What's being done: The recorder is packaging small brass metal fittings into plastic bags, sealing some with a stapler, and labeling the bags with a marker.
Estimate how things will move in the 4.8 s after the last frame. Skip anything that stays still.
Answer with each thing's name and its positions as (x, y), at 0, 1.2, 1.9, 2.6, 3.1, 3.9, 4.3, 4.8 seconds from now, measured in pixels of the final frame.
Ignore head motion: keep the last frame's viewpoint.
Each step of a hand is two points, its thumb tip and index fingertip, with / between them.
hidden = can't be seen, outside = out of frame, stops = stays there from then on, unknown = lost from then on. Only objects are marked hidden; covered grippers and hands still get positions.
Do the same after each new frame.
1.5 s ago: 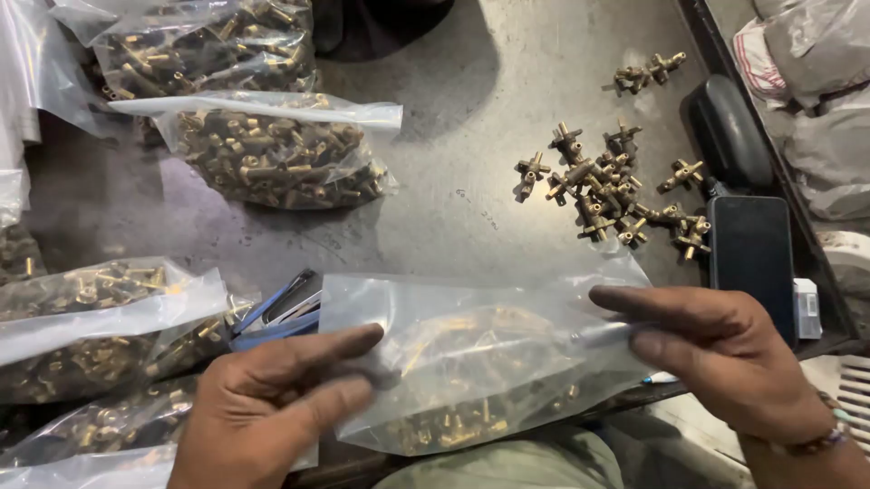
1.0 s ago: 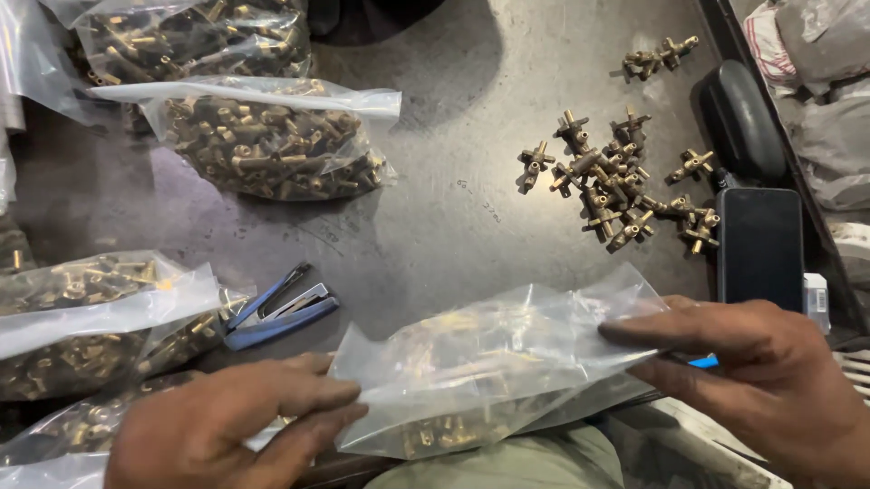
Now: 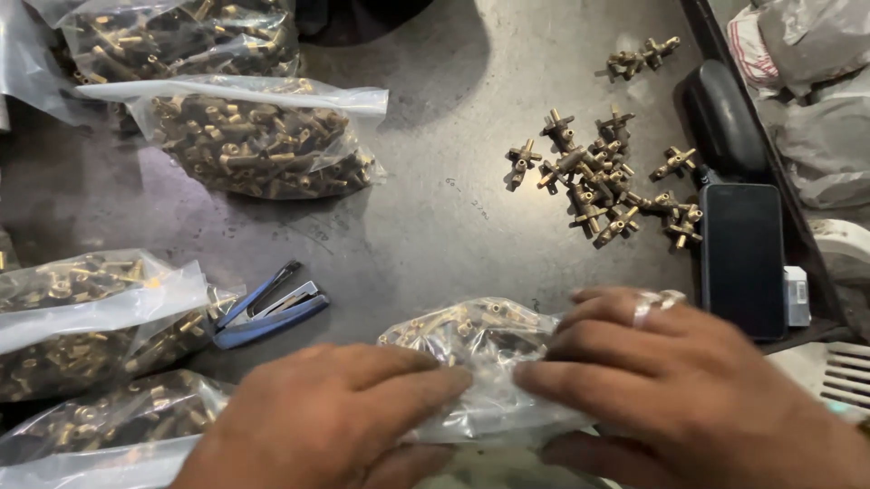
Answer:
clear plastic bag of brass fittings: (476, 364) (476, 362) (462, 356) (468, 331) (457, 325) (458, 323) (467, 322) (503, 327)
blue stapler: (272, 310) (272, 310) (272, 310) (272, 310) (310, 282) (369, 347) (405, 342) (452, 336)
left hand: (422, 453)/(449, 382) (448, 461)/(457, 397) (425, 416)/(428, 408) (420, 321)/(420, 299) (313, 306)/(291, 270) (366, 379)/(358, 285) (352, 322)/(362, 318) (432, 334)/(438, 318)
right hand: (550, 454)/(528, 379) (561, 350)/(555, 338) (509, 438)/(497, 375) (473, 316)/(472, 295) (471, 315)/(476, 299) (472, 323)/(468, 299) (473, 334)/(465, 301) (517, 331)/(508, 269)

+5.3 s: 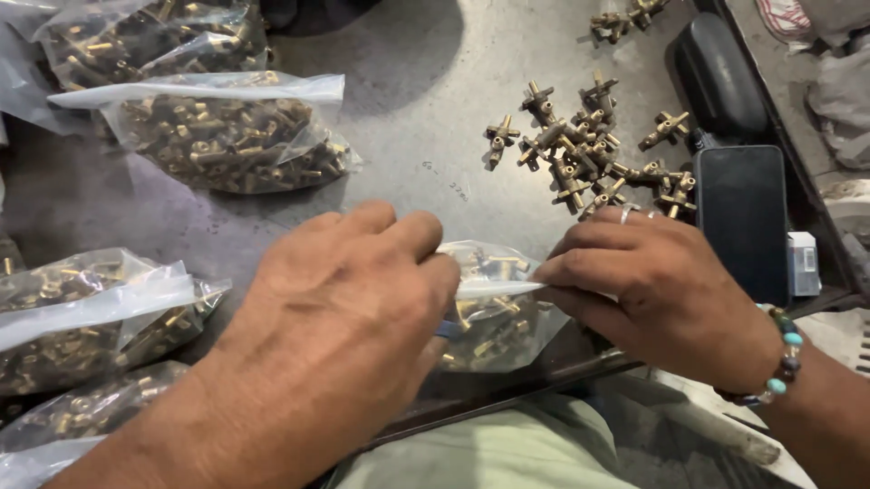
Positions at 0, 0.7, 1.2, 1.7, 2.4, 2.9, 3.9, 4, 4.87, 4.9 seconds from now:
clear plastic bag of brass fittings: (476, 306) (518, 310) (406, 307) (455, 315) (447, 311) (443, 266) (47, 208) stops
blue stapler: (446, 326) (523, 318) (396, 368) (301, 404) (318, 410) (318, 410) (318, 410) (364, 403) (253, 240) (253, 240)
black round knob: hidden (604, 333) (604, 333) (604, 333) (604, 333) (604, 333) (604, 333) (604, 333) (492, 317) (493, 315)
left hand: (424, 330)/(424, 299) (493, 325)/(491, 305) (553, 311)/(554, 304) (334, 412)/(273, 358) (368, 366)/(344, 298) (384, 312)/(352, 255) (308, 411)/(290, 374) (382, 398)/(367, 359) (461, 340)/(464, 284) (477, 350)/(485, 297)
right hand: (549, 306)/(547, 281) (612, 294)/(609, 277) (605, 310)/(605, 290) (513, 350)/(547, 208) (497, 375)/(502, 264) (483, 319)/(464, 242) (561, 315)/(561, 277) (616, 289)/(628, 256) (507, 308)/(488, 278) (505, 308)/(481, 281)

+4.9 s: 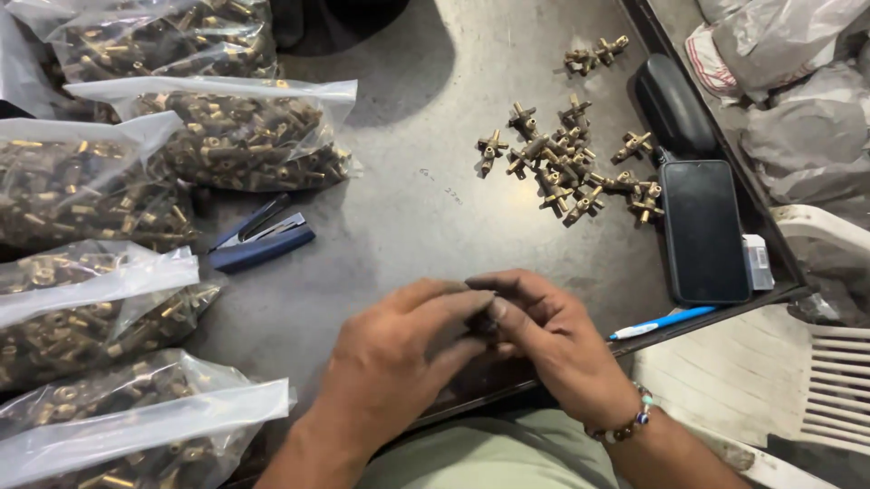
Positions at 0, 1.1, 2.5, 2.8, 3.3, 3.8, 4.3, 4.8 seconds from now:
black round knob: (483, 323) (440, 296) (421, 269) (425, 270) (415, 276) (422, 268) (438, 264) (463, 224)
brass valve fitting: (489, 152) (471, 182) (455, 260) (455, 261) (440, 268) (453, 257) (459, 274) (459, 274)
brass valve fitting: (585, 204) (585, 204) (585, 204) (585, 204) (585, 204) (585, 204) (582, 199) (526, 235)
left hand: (470, 350)/(479, 299) (425, 321)/(440, 285) (406, 287)/(392, 266) (409, 289)/(396, 268) (393, 282)/(403, 273) (411, 291)/(404, 270) (427, 285)/(414, 270) (451, 252)/(442, 241)
right hand: (495, 313)/(473, 289) (469, 198)/(479, 172) (460, 266)/(444, 260) (457, 274)/(443, 258) (449, 282)/(437, 262) (458, 256)/(452, 271) (589, 208)/(576, 193) (532, 223)/(536, 210)

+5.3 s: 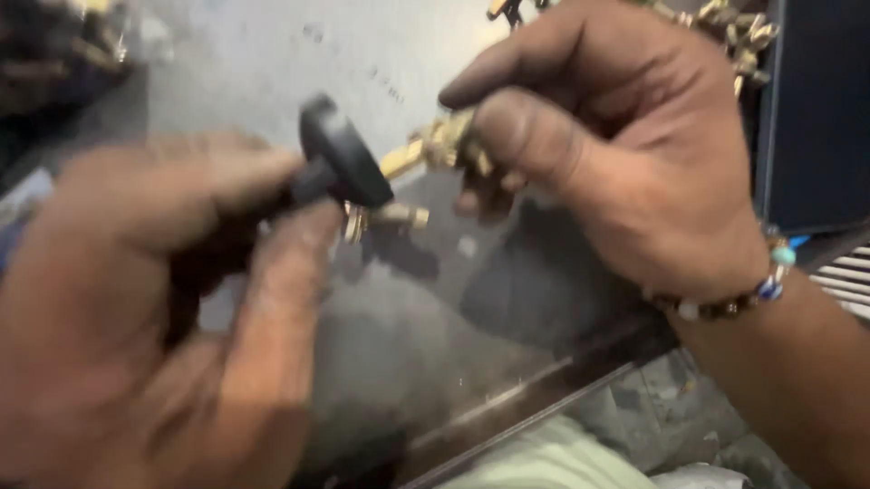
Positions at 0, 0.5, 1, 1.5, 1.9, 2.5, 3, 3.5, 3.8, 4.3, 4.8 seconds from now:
black round knob: (340, 156) (361, 141) (359, 164) (357, 207) (372, 222) (396, 201) (419, 214) (338, 188) (387, 183) (409, 215) (367, 228)
brass valve fitting: (446, 143) (428, 102) (423, 154) (421, 201) (383, 236) (497, 196) (525, 268) stops
brass valve fitting: (580, 45) (580, 45) (580, 45) (580, 45) (580, 45) (580, 45) outside (450, 163) (451, 175) (469, 204) (466, 215)
left hand: (308, 196)/(251, 151) (341, 193)/(294, 141) (340, 212)/(300, 152) (325, 244)/(292, 199) (338, 230)/(337, 216) (375, 254)/(352, 208) (385, 245)/(366, 206) (323, 237)/(279, 181) (355, 229)/(328, 174) (374, 263)/(374, 199) (331, 243)/(330, 202)
right hand: (492, 101)/(468, 81) (481, 100)/(459, 93) (473, 155)/(449, 137) (464, 192)/(437, 156) (439, 224)/(430, 185) (513, 174)/(493, 167) outside (474, 190)/(445, 141) (497, 200)/(469, 157) (508, 232)/(490, 183) (513, 245)/(489, 213)

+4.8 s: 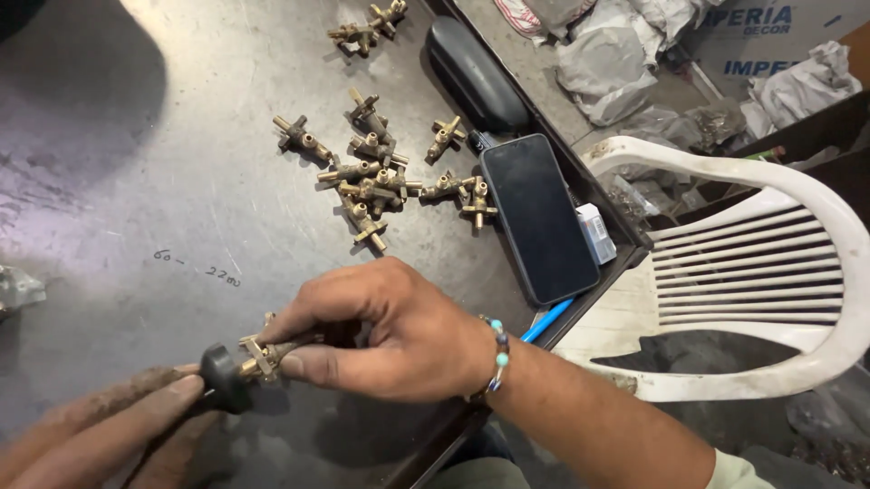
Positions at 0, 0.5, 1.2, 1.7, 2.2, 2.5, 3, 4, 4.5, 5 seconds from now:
black round knob: (226, 379) (222, 364) (220, 361) (235, 382) (214, 390) (222, 376) (213, 367) (192, 377) (207, 372) (237, 371)
brass valve fitting: (266, 359) (256, 352) (267, 304) stops
brass valve fitting: (364, 225) (364, 225) (367, 199) (364, 211) (394, 216) (294, 310) (276, 313) (268, 329) (271, 333) (275, 346)
left hand: (196, 402)/(187, 371) (181, 385)/(185, 365) (208, 391)/(183, 363) (222, 402)/(201, 379) (183, 402)/(170, 378) (175, 385)/(159, 357) (196, 399)/(185, 374) (180, 403)/(164, 378) (196, 397)/(181, 373) (186, 386)/(183, 359)
right hand: (298, 370)/(280, 354) (277, 363)/(253, 332) (339, 226)/(357, 189) (346, 221)/(359, 203) (429, 194)/(383, 197) (281, 335)/(276, 317) (311, 304)/(285, 299) (306, 323)/(284, 309) (303, 336)/(283, 317) (296, 372)/(281, 347)

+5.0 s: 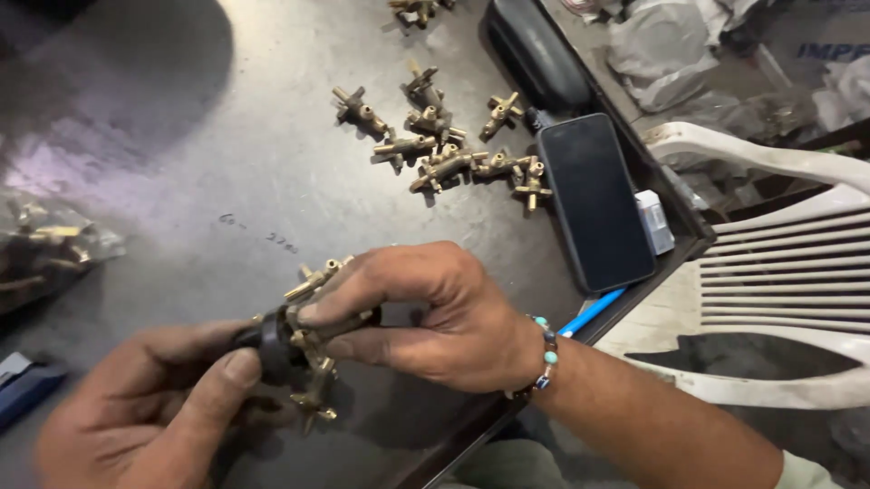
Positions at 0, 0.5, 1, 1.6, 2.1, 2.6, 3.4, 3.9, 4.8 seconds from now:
black round knob: (279, 346) (312, 330) (274, 334) (291, 346) (265, 346) (271, 362) (244, 342) (286, 336) (309, 327)
brass valve fitting: (319, 326) (351, 302) (334, 369) stops
brass valve fitting: (444, 170) (444, 170) (437, 172) (385, 204) (326, 316) (309, 348) (337, 299) (324, 323) hidden
brass valve fitting: hidden hidden hidden hidden (441, 186) (441, 186) (441, 186) (419, 189) (342, 312)
left hand: (232, 357)/(229, 331) (286, 388)/(288, 350) (258, 377)/(238, 350) (275, 378)/(257, 349) (243, 386)/(237, 358) (252, 400)/(259, 362) (227, 372)/(202, 347) (269, 366)/(250, 339) (283, 365)/(262, 321)
right hand: (339, 353)/(327, 327) (355, 304)/(342, 308) (441, 184)/(423, 143) (398, 222)/(397, 197) (358, 330)/(331, 302) (341, 364)/(324, 337) (366, 301)/(346, 281) (422, 202)/(418, 187) (376, 309)/(363, 290)

